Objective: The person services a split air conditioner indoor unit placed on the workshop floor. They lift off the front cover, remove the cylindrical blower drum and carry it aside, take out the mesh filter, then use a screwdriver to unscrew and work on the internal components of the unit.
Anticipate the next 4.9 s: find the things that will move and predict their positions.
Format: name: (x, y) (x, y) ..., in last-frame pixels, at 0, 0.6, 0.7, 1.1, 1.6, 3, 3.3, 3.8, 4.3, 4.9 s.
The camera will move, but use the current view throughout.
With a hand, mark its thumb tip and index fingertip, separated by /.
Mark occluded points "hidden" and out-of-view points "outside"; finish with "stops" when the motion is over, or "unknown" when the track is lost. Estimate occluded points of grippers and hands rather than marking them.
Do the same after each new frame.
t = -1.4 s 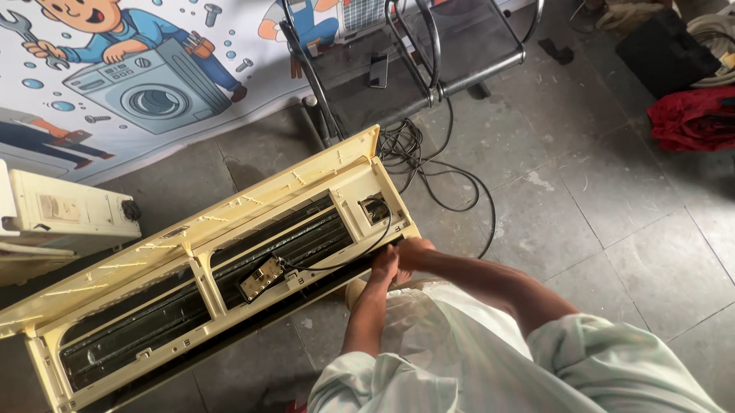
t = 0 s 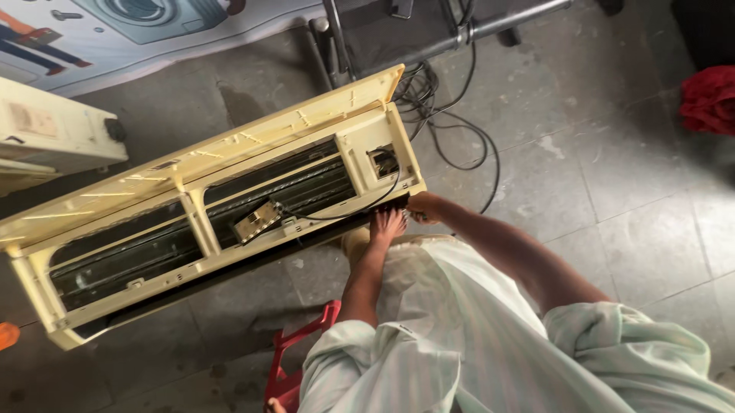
green-handled screwdriver: (416, 215) hidden hidden hidden (420, 190) (403, 200) (404, 194) (406, 199) (404, 197) (408, 203)
left hand: (407, 204)/(402, 193) (409, 211)/(405, 195) (408, 206)/(400, 193) (407, 212)/(399, 199) (392, 210)/(397, 195) (407, 201)/(395, 197) (404, 195)/(391, 188) (402, 200)/(388, 199) stops
right hand: (396, 204)/(402, 206) (402, 215)/(402, 213) (402, 219)/(403, 218) (396, 206)/(401, 192) (411, 191)/(414, 181) (406, 183)/(402, 191) (408, 176)/(402, 188) (414, 182)/(404, 189) (411, 180)/(404, 190) (418, 190)/(407, 189)

